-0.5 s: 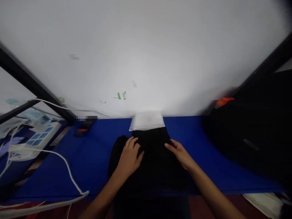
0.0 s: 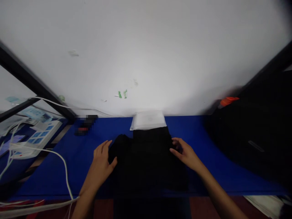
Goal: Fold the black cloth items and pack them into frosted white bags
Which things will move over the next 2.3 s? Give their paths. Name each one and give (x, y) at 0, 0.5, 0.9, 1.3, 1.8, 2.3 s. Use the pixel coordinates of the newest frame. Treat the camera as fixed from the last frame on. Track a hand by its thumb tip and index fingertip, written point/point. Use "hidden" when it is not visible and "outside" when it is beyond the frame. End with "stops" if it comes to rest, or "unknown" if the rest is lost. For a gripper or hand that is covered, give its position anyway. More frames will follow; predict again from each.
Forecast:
left hand: (116, 154)/(113, 141) (137, 155)/(138, 147) (133, 130)/(133, 127) (132, 147)/(131, 145) (128, 169)/(129, 165) (141, 170)/(142, 151)
right hand: (171, 149)/(171, 140) (170, 144)/(168, 144) (169, 126)/(167, 124) (161, 148)/(159, 144) (171, 162)/(173, 161) (153, 160)/(157, 145)

